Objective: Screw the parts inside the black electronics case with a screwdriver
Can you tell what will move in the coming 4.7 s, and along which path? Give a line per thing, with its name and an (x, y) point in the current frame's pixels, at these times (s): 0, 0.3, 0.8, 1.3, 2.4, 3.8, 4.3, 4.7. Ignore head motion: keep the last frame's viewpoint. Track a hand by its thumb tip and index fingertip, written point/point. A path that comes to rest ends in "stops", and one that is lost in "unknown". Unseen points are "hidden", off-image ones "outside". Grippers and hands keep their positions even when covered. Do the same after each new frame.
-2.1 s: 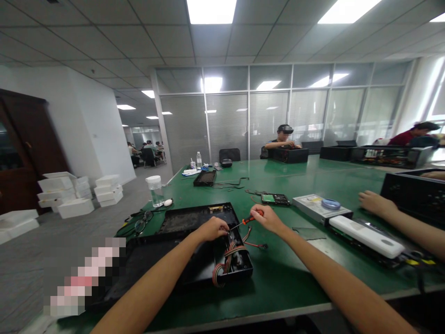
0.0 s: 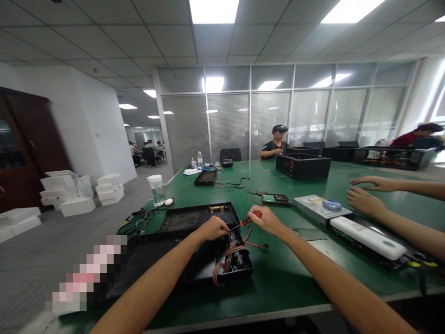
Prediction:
orange-handled screwdriver: (243, 223) (238, 223) (227, 218) (226, 219) (253, 197) (247, 251) (254, 237) (257, 225)
black case shell with colored wires: (186, 259) (186, 259) (186, 259) (186, 259) (186, 259) (191, 249) (191, 224) (193, 220)
black case shell with small circuit board: (200, 218) (200, 218) (200, 218) (200, 218) (200, 218) (203, 212) (194, 266) (190, 262)
left hand: (227, 234)/(231, 234) (226, 234)/(230, 233) (225, 234)/(228, 235) (225, 234)/(226, 235) (210, 239)/(212, 241) (205, 235)/(208, 230) (190, 302)/(192, 299) (213, 265)/(208, 256)
right hand: (249, 215)/(251, 219) (242, 217)/(243, 218) (223, 208)/(227, 205) (219, 207)/(229, 203) (253, 209)/(254, 207) (253, 251)/(249, 253) (252, 230)/(243, 221) (253, 224)/(248, 224)

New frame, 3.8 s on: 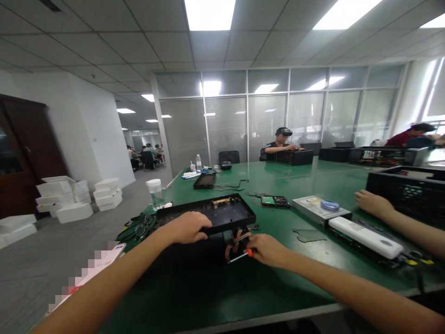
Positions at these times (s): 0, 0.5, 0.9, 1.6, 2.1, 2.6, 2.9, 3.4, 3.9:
orange-handled screwdriver: (247, 253) (254, 240) (257, 227) (257, 224) (260, 220) (260, 217) (260, 217) (258, 213) (250, 224)
black case shell with colored wires: (191, 252) (191, 228) (192, 224) stops
black case shell with small circuit board: (203, 215) (195, 270) (190, 266) stops
left hand: (206, 238)/(208, 233) (192, 305)/(194, 302) (214, 268)/(209, 260) (236, 235)/(237, 237) (234, 246)/(236, 249) (236, 236)/(237, 237) stops
right hand: (253, 254)/(249, 255) (252, 232)/(243, 224) (253, 226)/(247, 226) (252, 224)/(250, 226) (254, 220)/(254, 224) (255, 217)/(255, 220) (256, 217)/(257, 220) (267, 203)/(265, 207) (259, 212)/(259, 216)

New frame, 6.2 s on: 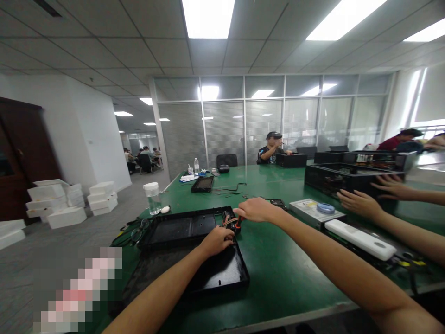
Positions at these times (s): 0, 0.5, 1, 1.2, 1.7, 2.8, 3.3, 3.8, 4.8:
orange-handled screwdriver: (238, 222) (236, 223) (255, 209) (253, 201) (232, 285) hidden (262, 214) (248, 227) (258, 221)
black case shell with colored wires: (190, 228) (190, 228) (190, 228) (190, 228) (190, 227) (188, 240) (192, 259) (191, 263) (188, 266)
black case shell with small circuit board: (188, 272) (188, 272) (188, 272) (188, 272) (186, 268) hidden (198, 223) stops
left hand: (233, 244)/(235, 239) (232, 245)/(235, 239) (231, 242)/(234, 244) (232, 251)/(233, 251) (207, 229)/(205, 223) (189, 267)/(190, 261) (200, 256)/(195, 252) (202, 238)/(202, 234) (215, 242)/(217, 244)
right hand: (236, 212)/(242, 213) (232, 214)/(242, 214) (267, 208)/(262, 213) (263, 208)/(258, 209) (241, 286)/(241, 279) unknown

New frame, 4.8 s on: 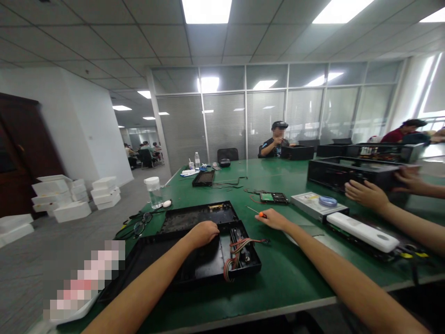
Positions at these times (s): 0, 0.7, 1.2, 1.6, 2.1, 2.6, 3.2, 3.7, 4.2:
orange-handled screwdriver: (260, 214) (262, 210) (262, 210) (249, 206) (251, 214) (247, 217) (239, 218) (231, 215) (232, 218)
left hand: (217, 235)/(219, 237) (235, 230)/(236, 232) (234, 230)/(236, 231) (234, 229)/(237, 230) (234, 232)/(236, 231) (234, 232)/(236, 232) (231, 232)/(235, 232) stops
right hand: (257, 218)/(263, 224) (259, 215)/(265, 222) (259, 214)/(263, 218) (259, 214)/(257, 208) (260, 201)/(259, 204) (254, 207)/(254, 206) (240, 209)/(246, 208) (222, 203)/(231, 201) (223, 205)/(234, 203)

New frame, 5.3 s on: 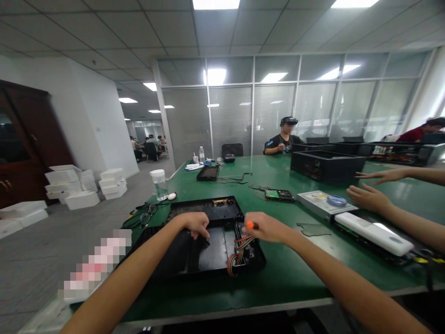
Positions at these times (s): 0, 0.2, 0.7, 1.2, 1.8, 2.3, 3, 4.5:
orange-handled screwdriver: (249, 225) (247, 280) (261, 285) (266, 239) (269, 204) (263, 209) (264, 209) (258, 214)
black case shell with colored wires: (195, 248) (195, 247) (202, 255) (196, 212) (198, 216) stops
black case shell with small circuit board: (204, 209) (206, 208) (208, 208) (205, 236) (203, 251) (204, 256) stops
left hand: (208, 237)/(202, 234) (210, 217)/(207, 218) (213, 219)/(213, 216) (205, 268)/(202, 266) (225, 232)/(221, 218) (227, 236)/(222, 224) (242, 231)/(245, 234) (243, 233)/(245, 228)
right hand: (248, 233)/(252, 234) (256, 274)/(254, 270) (269, 278)/(268, 278) (243, 224)/(236, 218) (266, 206)/(262, 204) (260, 212)/(257, 211) (262, 210)/(260, 210) (266, 200)/(266, 205)

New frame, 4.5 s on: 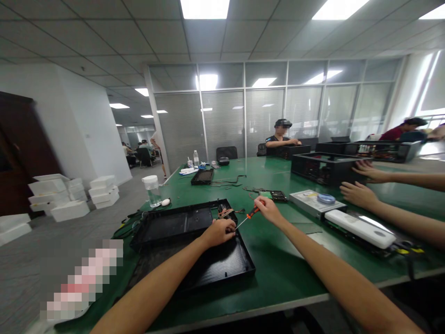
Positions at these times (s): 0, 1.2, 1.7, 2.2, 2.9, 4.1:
orange-handled screwdriver: (249, 216) (241, 214) (239, 212) (246, 211) (255, 198) (240, 264)
black case shell with small circuit board: (194, 263) (194, 263) (194, 263) (194, 263) (194, 263) (184, 267)
left hand: (234, 236)/(236, 231) (236, 235)/(238, 230) (236, 235)/(238, 230) (236, 235)/(238, 230) (234, 233)/(236, 235) (206, 223)/(206, 207)
right hand: (256, 202)/(257, 207) (241, 205)/(241, 204) (232, 202)/(239, 203) (244, 200)/(251, 206) (267, 195)/(265, 201) (246, 269)/(247, 260)

